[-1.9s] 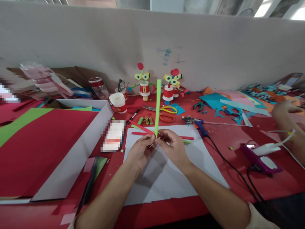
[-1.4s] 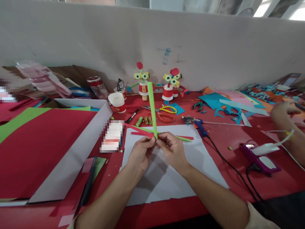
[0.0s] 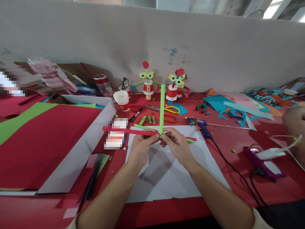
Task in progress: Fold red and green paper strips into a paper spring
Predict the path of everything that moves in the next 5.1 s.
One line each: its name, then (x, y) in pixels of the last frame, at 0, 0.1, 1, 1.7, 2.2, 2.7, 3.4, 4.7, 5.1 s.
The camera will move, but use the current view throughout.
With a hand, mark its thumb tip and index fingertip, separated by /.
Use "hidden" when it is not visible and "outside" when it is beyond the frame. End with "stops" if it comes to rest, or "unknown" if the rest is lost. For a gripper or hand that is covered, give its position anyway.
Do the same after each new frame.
right hand: (162, 135)/(160, 133) (163, 135)/(160, 134) (163, 135)/(160, 134) (164, 134)/(162, 135) (163, 137)/(162, 137) (161, 138)/(159, 140) (164, 133)/(162, 138) (161, 137)/(162, 138) (162, 137)/(160, 136)

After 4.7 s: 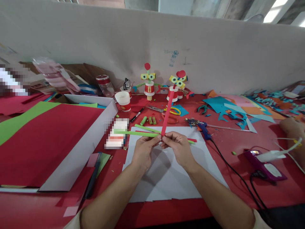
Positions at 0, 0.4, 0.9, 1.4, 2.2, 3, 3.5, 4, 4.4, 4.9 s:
red and green paper strip spring: (162, 135) (162, 135) (163, 135) (161, 134) (163, 135) (160, 134) (159, 135) (155, 134) (157, 135) (158, 136)
left hand: (162, 136)/(160, 137) (162, 135)/(160, 136) (162, 137)/(161, 135) (161, 136)/(159, 135) (162, 137)/(159, 135) (162, 135)/(160, 131) (161, 135)/(161, 134) (158, 134)/(155, 135) (160, 137)/(158, 134) (162, 138)/(158, 135)
right hand: (162, 137)/(162, 138) (162, 137)/(160, 136) (163, 137)/(157, 137) (162, 136)/(159, 132) (163, 135)/(161, 135) (163, 136)/(161, 135) (162, 138)/(162, 137) (158, 142)/(159, 134) (160, 142)/(159, 131) (159, 141)/(157, 135)

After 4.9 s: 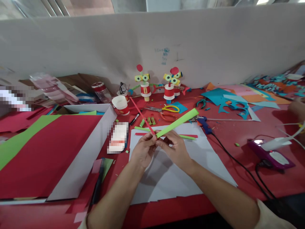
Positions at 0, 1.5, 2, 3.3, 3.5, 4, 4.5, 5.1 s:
right hand: (157, 141)/(155, 135) (161, 135)/(161, 135) (161, 135)/(162, 135) (161, 134)/(161, 136) (161, 134)/(162, 136) (162, 135)/(163, 136) (159, 135)/(161, 138) (161, 137)/(160, 135)

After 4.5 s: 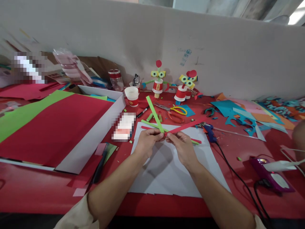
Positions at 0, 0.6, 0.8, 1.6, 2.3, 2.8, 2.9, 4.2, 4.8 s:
right hand: (168, 133)/(168, 136) (168, 134)/(168, 133) (168, 135)/(169, 131) (166, 135)/(164, 131) (168, 134)/(166, 129) (169, 134)/(167, 132) (169, 134)/(167, 132) (167, 137)/(164, 135) (168, 134)/(169, 134)

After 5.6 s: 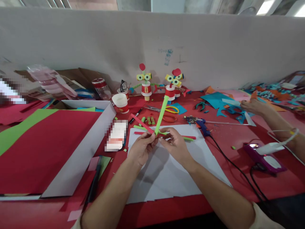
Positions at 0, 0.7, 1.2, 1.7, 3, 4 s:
red and green paper strip spring: (156, 133) (160, 135) (159, 133) (161, 134) (160, 132) (163, 134)
left hand: (157, 134)/(153, 134) (160, 135)/(157, 135) (159, 135)/(155, 138) (161, 134)/(159, 137) (160, 134)/(160, 135) (162, 136)/(162, 135)
right hand: (159, 138)/(160, 132) (158, 138)/(158, 136) (158, 138)/(160, 144) (160, 138)/(163, 146) (161, 136)/(161, 132) (162, 133)/(163, 132)

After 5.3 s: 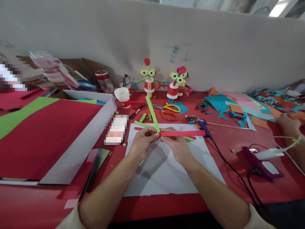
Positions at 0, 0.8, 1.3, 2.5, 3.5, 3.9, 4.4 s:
right hand: (160, 136)/(160, 132) (159, 136)/(160, 133) (160, 136)/(160, 132) (162, 134)/(162, 134) (162, 132)/(162, 135) (164, 130)/(164, 133) (160, 135)/(160, 133)

